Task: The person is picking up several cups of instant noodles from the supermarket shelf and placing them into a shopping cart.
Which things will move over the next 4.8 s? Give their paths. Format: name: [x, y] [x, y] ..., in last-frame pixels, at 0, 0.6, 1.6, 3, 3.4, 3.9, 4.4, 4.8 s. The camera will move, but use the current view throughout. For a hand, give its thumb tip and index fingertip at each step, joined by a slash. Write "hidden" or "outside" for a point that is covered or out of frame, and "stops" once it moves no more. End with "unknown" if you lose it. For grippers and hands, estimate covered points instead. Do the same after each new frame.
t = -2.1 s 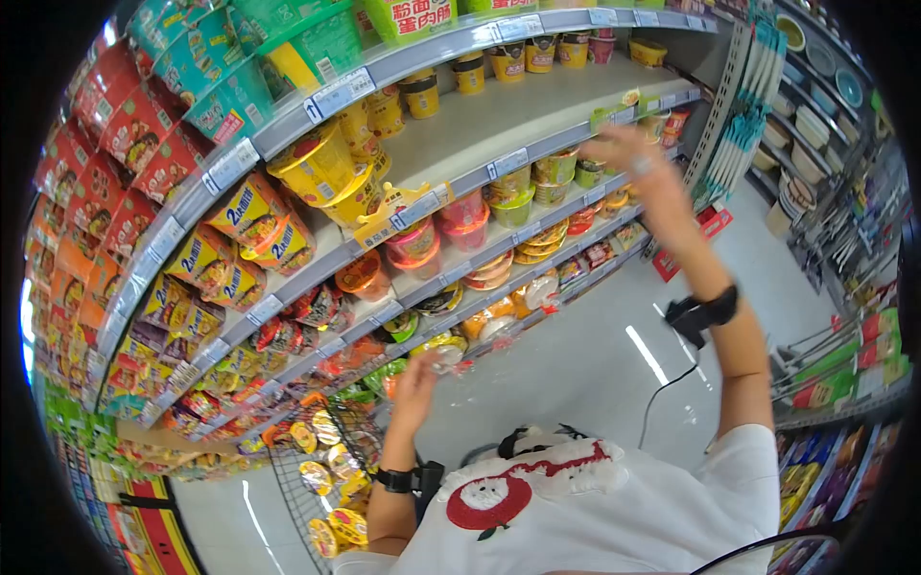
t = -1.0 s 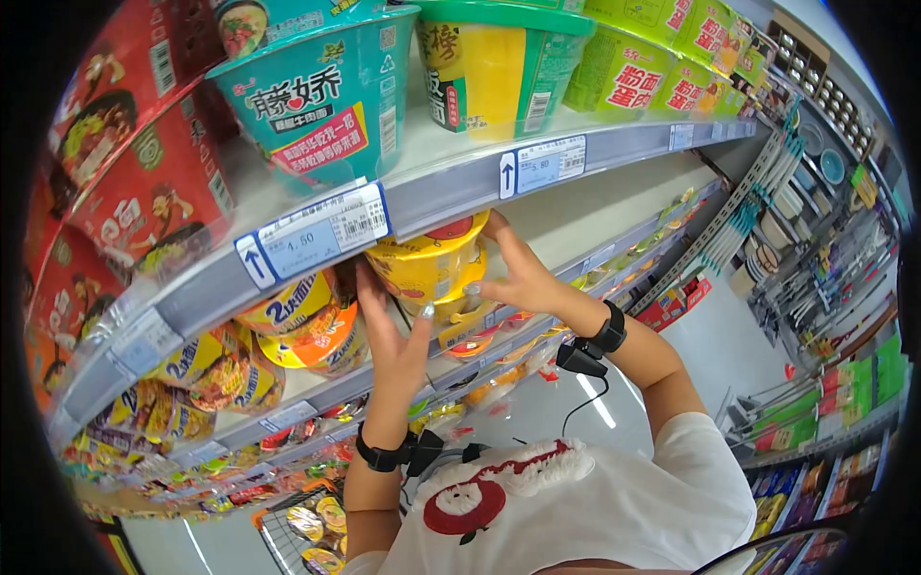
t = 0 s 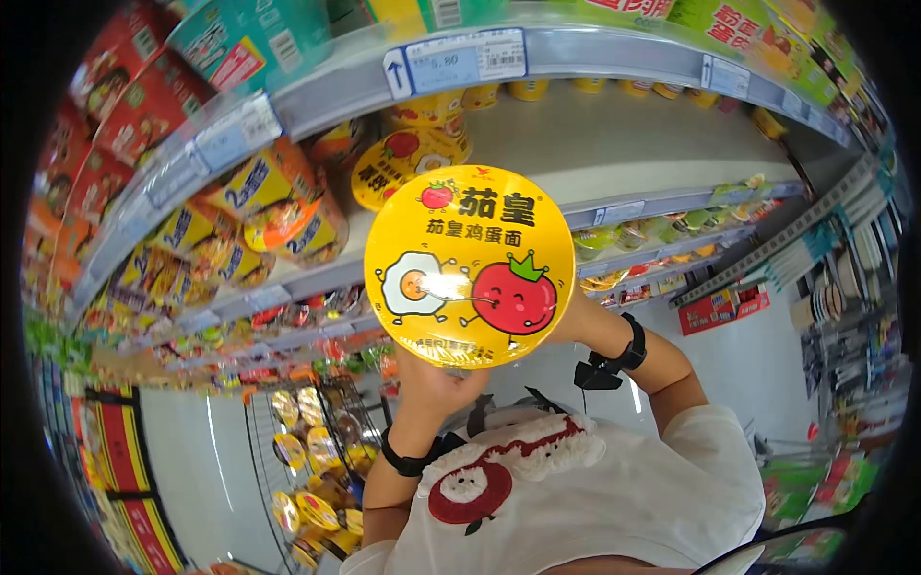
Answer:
yellow tomato-egg noodle cup: [469, 267] [426, 456] outside outside outside [350, 558] [433, 454] [441, 406]
left hand: [480, 356]/[469, 321] [472, 490]/[386, 502] outside outside outside outside [428, 493]/[386, 465] [438, 447]/[404, 422]
right hand: [489, 343]/[486, 248] [483, 463]/[429, 376] outside/[321, 574] outside/[330, 526] outside/[331, 534] [383, 535]/[357, 495] [463, 442]/[439, 377] [459, 370]/[440, 355]

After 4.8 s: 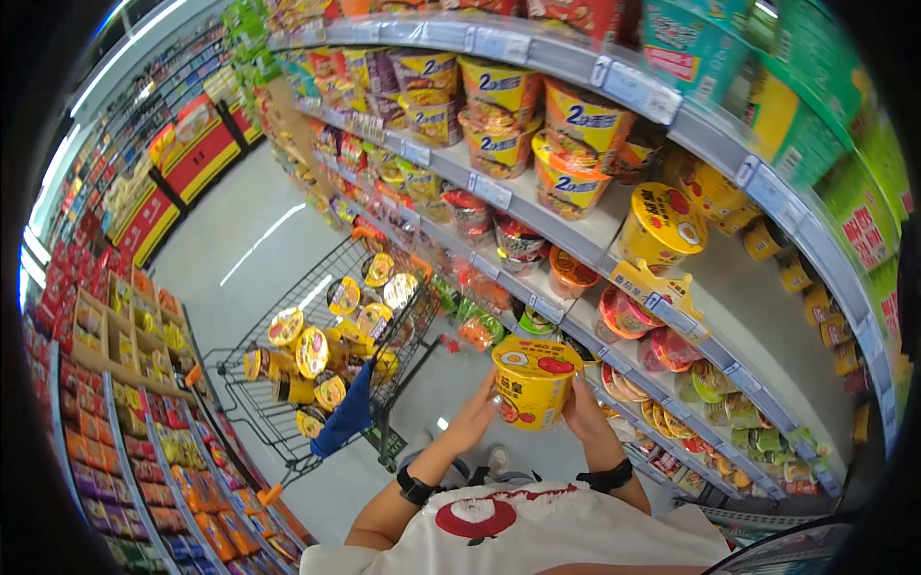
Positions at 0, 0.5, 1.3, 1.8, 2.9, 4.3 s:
yellow tomato-egg noodle cup: [534, 381] [436, 334] [294, 297] [310, 285] [302, 292] [304, 294]
left hand: [497, 404]/[493, 365] [412, 348]/[420, 332] [293, 319]/[298, 319] [305, 306]/[316, 309] [311, 310]/[305, 317] [310, 313]/[300, 319]
right hand: [569, 371]/[562, 351] [477, 311]/[460, 311] [311, 285]/[322, 279] [325, 273]/[329, 270] [312, 282]/[309, 278] [331, 271]/[339, 269]

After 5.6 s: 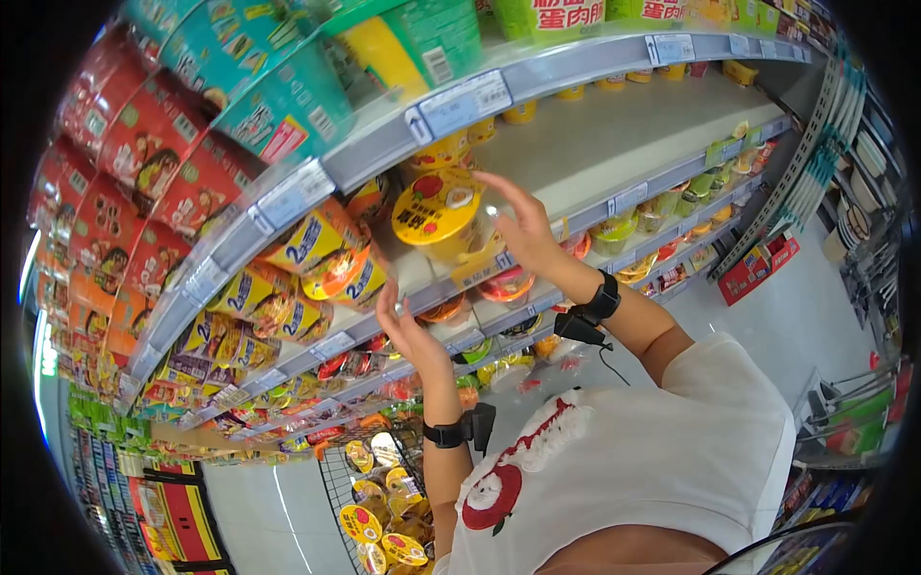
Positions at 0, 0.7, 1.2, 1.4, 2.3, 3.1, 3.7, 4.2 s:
yellow tomato-egg noodle cup: [442, 216] [447, 206] [454, 193] [459, 195] [361, 367] [380, 529] [396, 517] [395, 516]
left hand: [400, 309]/[388, 288] [443, 254]/[415, 234] [481, 255]/[426, 227] [496, 264]/[429, 236] [443, 399]/[369, 416] [392, 545]/[395, 539] [395, 535]/[403, 524] [399, 531]/[407, 520]
right hand: [488, 218]/[481, 177] [479, 240]/[479, 186] [496, 223]/[499, 165] [505, 235]/[506, 165] [393, 366]/[375, 313] [383, 518]/[363, 505] [389, 504]/[380, 502] [380, 508]/[377, 503]

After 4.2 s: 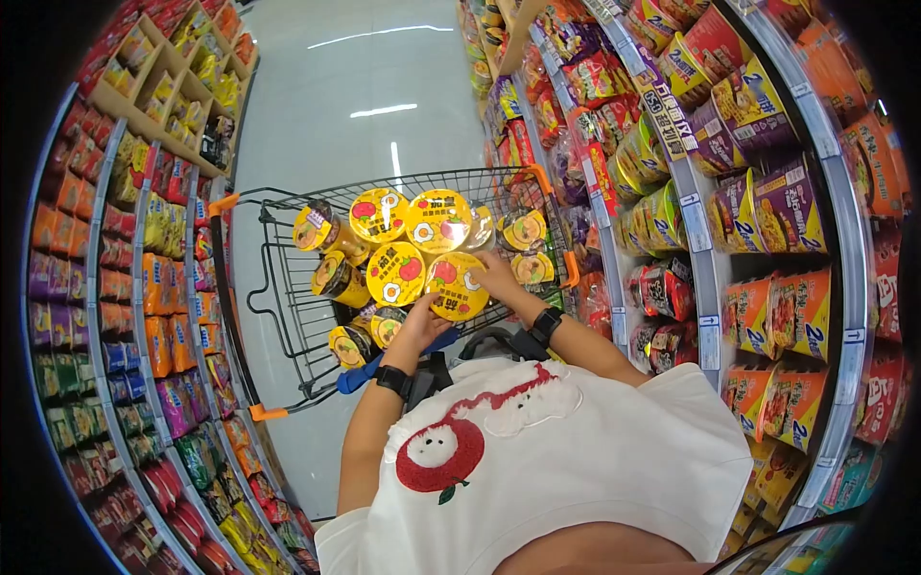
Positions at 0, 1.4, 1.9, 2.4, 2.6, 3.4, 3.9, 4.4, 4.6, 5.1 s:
yellow tomato-egg noodle cup: [767, 485] [767, 485] [767, 485] [767, 485] [767, 485] [756, 487] [749, 487] [747, 490] stops
left hand: [437, 292]/[446, 296] [498, 369]/[530, 373] [640, 514]/[651, 504] [717, 517]/[734, 509] [739, 511]/[754, 503] [740, 496]/[766, 477] [739, 496]/[768, 476] [739, 494]/[764, 474] [734, 491]/[754, 477] [730, 504]/[744, 494]
right hand: [469, 269]/[472, 256] [545, 362]/[557, 348] [650, 517]/[659, 511] [701, 550]/[712, 549] [727, 533]/[742, 535] [758, 515]/[765, 492] [757, 508]/[760, 492] [756, 519]/[758, 504] [760, 520]/[762, 502] [753, 524]/[760, 506]

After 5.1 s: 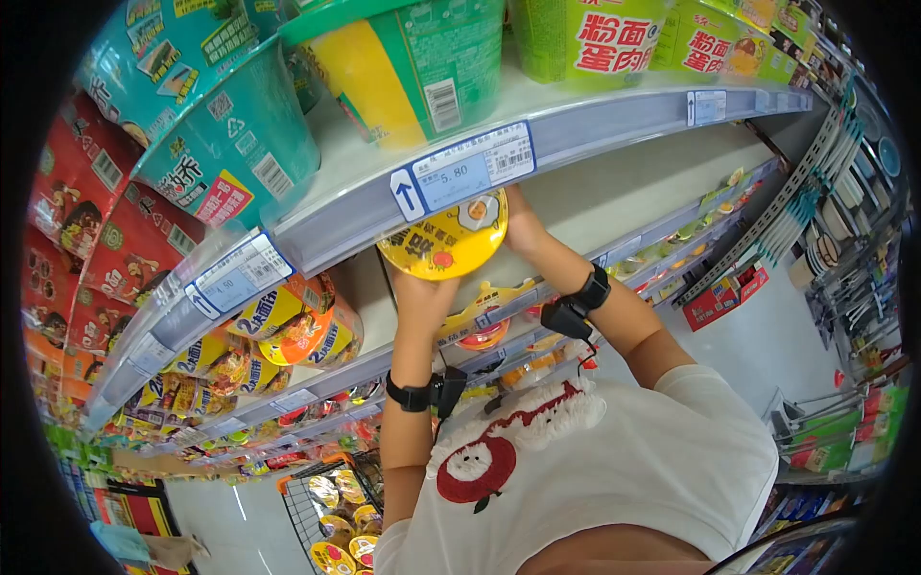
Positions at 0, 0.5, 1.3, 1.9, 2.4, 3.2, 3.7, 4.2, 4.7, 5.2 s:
yellow tomato-egg noodle cup: [442, 233] [487, 266] [469, 442] [439, 559] outside [313, 520] [306, 519] [306, 521] [294, 524] [286, 526]
left hand: [460, 265]/[442, 240] [524, 351]/[503, 309] [496, 479]/[448, 461] outside outside [316, 537]/[314, 534] [303, 532]/[307, 523] [306, 538]/[309, 527] [308, 551]/[324, 535] outside/[385, 559]
right hand: [490, 176]/[463, 173] [550, 211]/[499, 207] [516, 445]/[452, 384] [437, 539]/[422, 540] outside [290, 509]/[289, 510] [287, 507]/[283, 506] [284, 509]/[282, 509] [293, 514]/[291, 507] [381, 510]/[375, 506]

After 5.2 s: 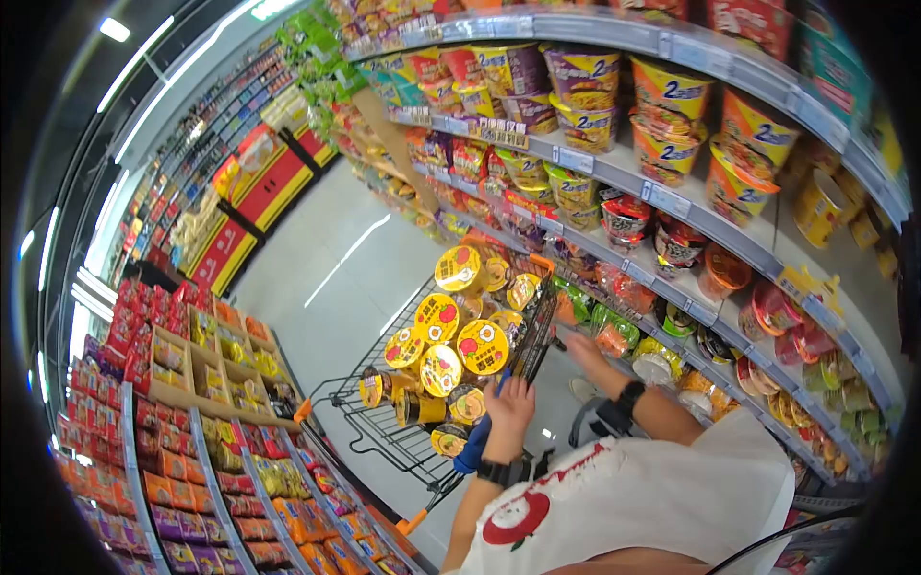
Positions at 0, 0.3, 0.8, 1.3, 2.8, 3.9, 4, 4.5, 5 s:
yellow tomato-egg noodle cup: [819, 208] [819, 208] [819, 208] [819, 208] [818, 225] [868, 272] [867, 289] [857, 408] [818, 430]
left hand: [490, 378]/[511, 373] [524, 435]/[541, 435] [689, 408]/[673, 405] [824, 364]/[813, 327] [826, 218]/[822, 201] unknown
right hand: [567, 341]/[563, 334] [600, 412]/[595, 411] [732, 428]/[730, 417] [831, 410]/[832, 395] [859, 207]/[855, 191] [859, 314]/[888, 297] [856, 339]/[883, 324] [849, 450]/[869, 434] unknown

